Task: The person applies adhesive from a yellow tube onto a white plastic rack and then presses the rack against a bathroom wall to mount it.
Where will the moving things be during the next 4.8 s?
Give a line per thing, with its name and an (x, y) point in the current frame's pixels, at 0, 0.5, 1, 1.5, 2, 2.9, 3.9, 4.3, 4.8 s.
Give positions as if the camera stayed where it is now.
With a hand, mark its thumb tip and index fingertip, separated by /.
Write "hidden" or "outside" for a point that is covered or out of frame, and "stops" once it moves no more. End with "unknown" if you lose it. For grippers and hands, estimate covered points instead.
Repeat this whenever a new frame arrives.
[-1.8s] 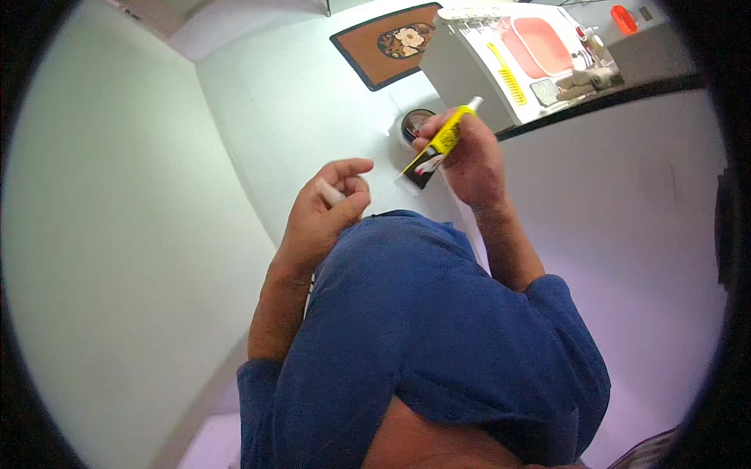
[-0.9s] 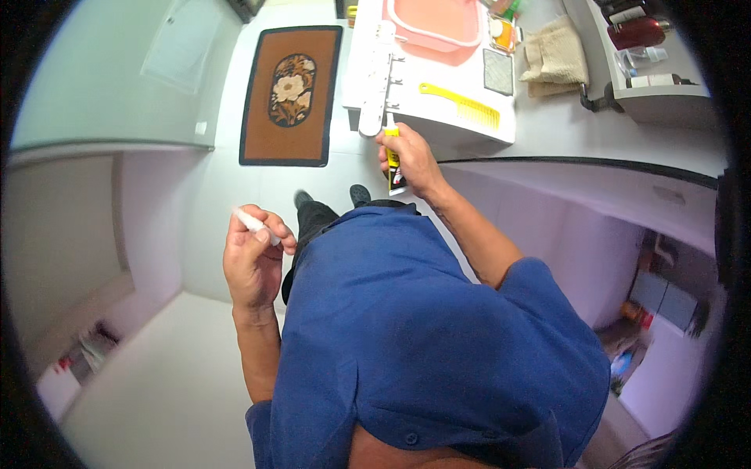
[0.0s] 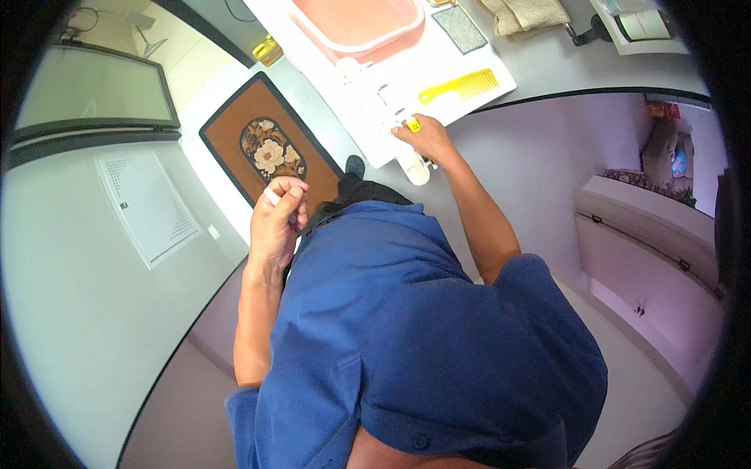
yellow adhesive tube: (413, 125) (401, 126) (392, 125) (385, 136) (391, 139) (406, 132) (457, 148) (433, 106) (304, 49)
small white glue tube: (273, 197) (272, 133) (283, 108) (330, 109) (344, 113) (336, 107) (434, 89) (463, 69) hidden
white plastic hook rack: (384, 122) (380, 117) (372, 93) (367, 89) (371, 94) (380, 110) (290, 80) stops
small white glue cap: hidden hidden hidden hidden hidden hidden (441, 86) (471, 65) hidden
left hand: (297, 185)/(302, 189) (296, 133)/(301, 138) (308, 116)/(310, 122) (347, 116)/(353, 116) (361, 119)/(360, 119) (350, 119)/(347, 117) (431, 97)/(426, 84) (421, 94)/(425, 107) (300, 74)/(307, 52)
right hand: (393, 132)/(408, 130) (389, 138)/(399, 130) (397, 130)/(400, 125) (388, 136)/(389, 123) (395, 141)/(390, 125) (396, 131)/(400, 122) (446, 142)/(460, 129) (440, 98)/(437, 74) (350, 33)/(360, 33)

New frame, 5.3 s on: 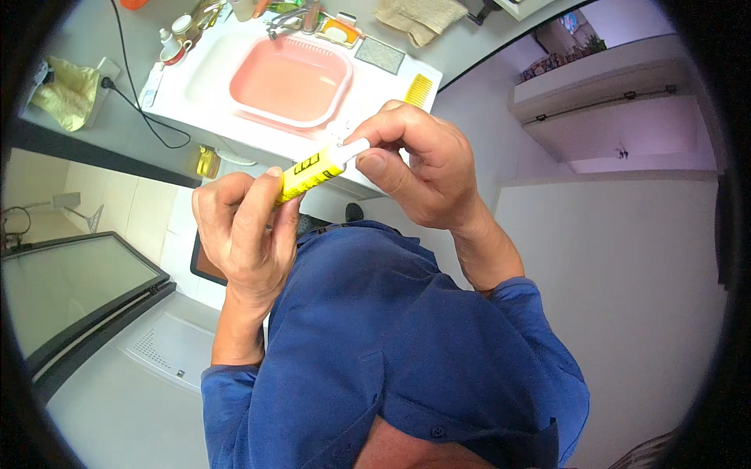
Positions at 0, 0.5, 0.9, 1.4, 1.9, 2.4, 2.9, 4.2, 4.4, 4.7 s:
yellow adhesive tube: (305, 176) (327, 178) (343, 189) (346, 191) (352, 184) (344, 189) (313, 195) (101, 175) (88, 171) (85, 170)
left hand: (292, 195)/(276, 171) (305, 192)/(292, 171) (348, 209)/(326, 173) (359, 210)/(339, 174) (366, 203)/(343, 169) (355, 204)/(336, 177) (339, 202)/(304, 187) (94, 206)/(122, 158) (79, 199)/(103, 158) (72, 197)/(88, 157)
right hand: (355, 163)/(361, 147) (372, 152)/(380, 161) (402, 166)/(404, 154) (407, 159)/(414, 151) (405, 131)/(413, 140) (380, 120)/(399, 140) (339, 104)/(343, 117) (89, 93)/(94, 111) (98, 154)/(88, 111) (106, 162)/(86, 108)

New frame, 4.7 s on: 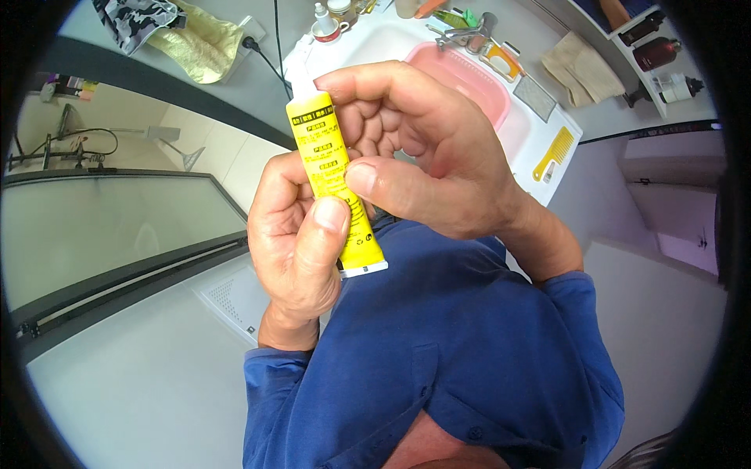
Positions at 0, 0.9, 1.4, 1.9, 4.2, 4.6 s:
yellow adhesive tube: (331, 174) (341, 171) (337, 174) (330, 184) (343, 190) (339, 187)
left hand: (327, 205)/(329, 158) (338, 208)/(342, 161) (329, 202)/(339, 163) (319, 207)/(336, 173) unknown
right hand: (359, 175)/(323, 100) (372, 173)/(327, 85) (366, 172)/(321, 84) (356, 185)/(317, 100) (360, 199)/(332, 98) (359, 196)/(332, 96)

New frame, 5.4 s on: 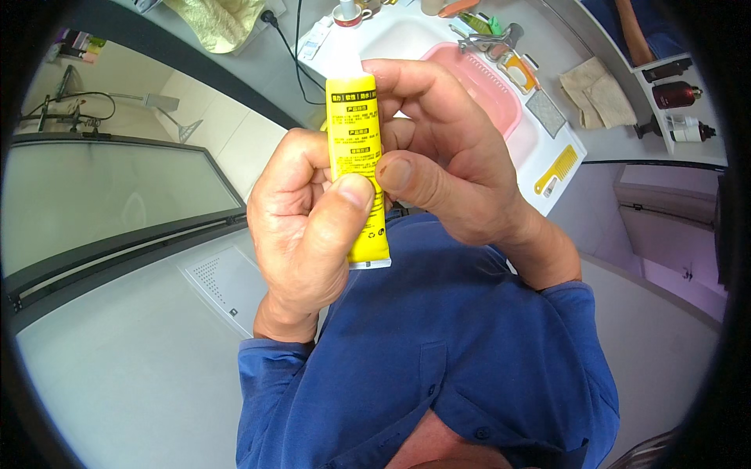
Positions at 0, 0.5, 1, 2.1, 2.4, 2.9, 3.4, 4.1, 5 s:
yellow adhesive tube: (357, 164) (355, 164) (354, 166) (354, 169) (349, 169) (357, 171) (345, 171) (352, 168) (339, 146)
left hand: (352, 181)/(360, 163) (353, 183)/(354, 166) (353, 182)/(357, 167) (347, 179)/(357, 167) (342, 180)/(355, 165) (349, 181)/(370, 166) (329, 183)/(359, 164) (338, 179)/(367, 157) (321, 149)/(353, 128)
right hand: (384, 173)/(355, 76) (382, 171)/(352, 78) (385, 172)/(354, 77) (382, 171)/(350, 81) (377, 173)/(346, 82) (387, 178)/(354, 82) (373, 178)/(343, 82) (378, 174)/(349, 83) (351, 159)/(340, 89)

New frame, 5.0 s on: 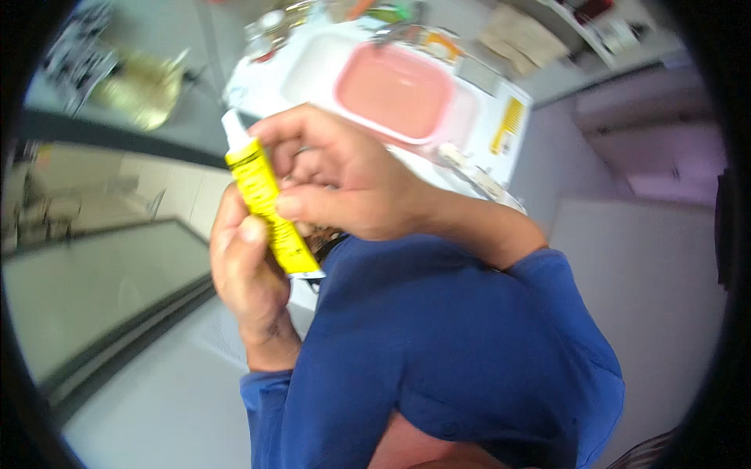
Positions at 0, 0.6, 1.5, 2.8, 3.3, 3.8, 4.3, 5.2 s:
yellow adhesive tube: (268, 202) (429, 178) (484, 92) (518, 101) stops
small white glue tube: (508, 140) (508, 140) (508, 140) (507, 164) (504, 180) (514, 188) (529, 193) (522, 193)
small white glue cap: (511, 131) (511, 131) (511, 131) (513, 152) (521, 172) (529, 182) (540, 192) (537, 191)
left hand: (254, 210)/(281, 175) (420, 193)/(412, 182) (385, 220)/(377, 218) (501, 174)/(494, 161) (524, 188)/(508, 169) (527, 197)/(516, 183) (524, 185)/(517, 201) (509, 162)/(510, 211)
right hand: (287, 206)/(258, 143) (437, 172)/(434, 168) (499, 96)/(498, 100) (506, 171)/(504, 161) (543, 151)/(511, 177) (547, 158)/(527, 195) (553, 169)/(540, 203) (542, 166)/(542, 194)

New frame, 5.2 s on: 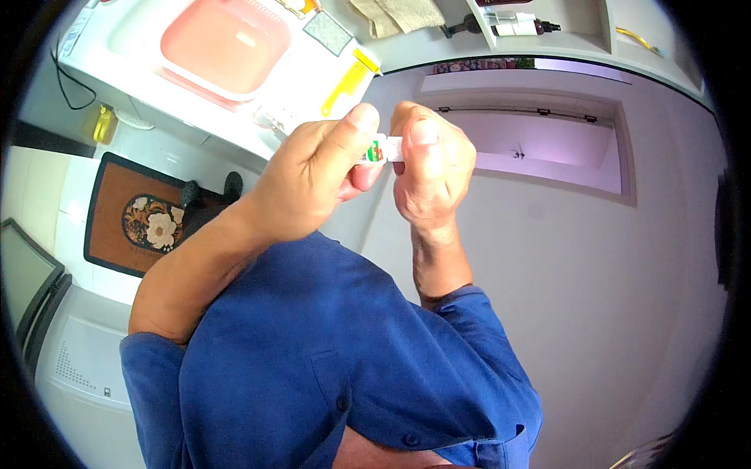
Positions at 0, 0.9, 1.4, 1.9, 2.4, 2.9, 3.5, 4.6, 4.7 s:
small white glue tube: (372, 151) (356, 161) (353, 164) (352, 151) (310, 153) (229, 219) (250, 201) (246, 153) (245, 150)
white plastic hook rack: (276, 121) (276, 121) (276, 121) (276, 121) (276, 121) (276, 121) (276, 121) (260, 125) (260, 124)
small white glue cap: (397, 149) (403, 161) (399, 164) (417, 147) (386, 113) (301, 118) stops
left hand: (367, 105)/(359, 175) (358, 127)/(357, 191) (357, 136)/(352, 197) (369, 126)/(368, 184) (351, 149)/(366, 159) (301, 203)/(291, 179) (303, 184)/(296, 167) (275, 141)/(273, 145) (276, 139)/(272, 143)
right hand: (422, 113)/(406, 153) (386, 172)/(396, 155) (387, 172)/(387, 162) (412, 160)/(414, 139) (392, 122)/(387, 95) (299, 122)/(300, 114) (322, 177)/(334, 146) (295, 157)/(293, 142) (296, 156)/(293, 136)

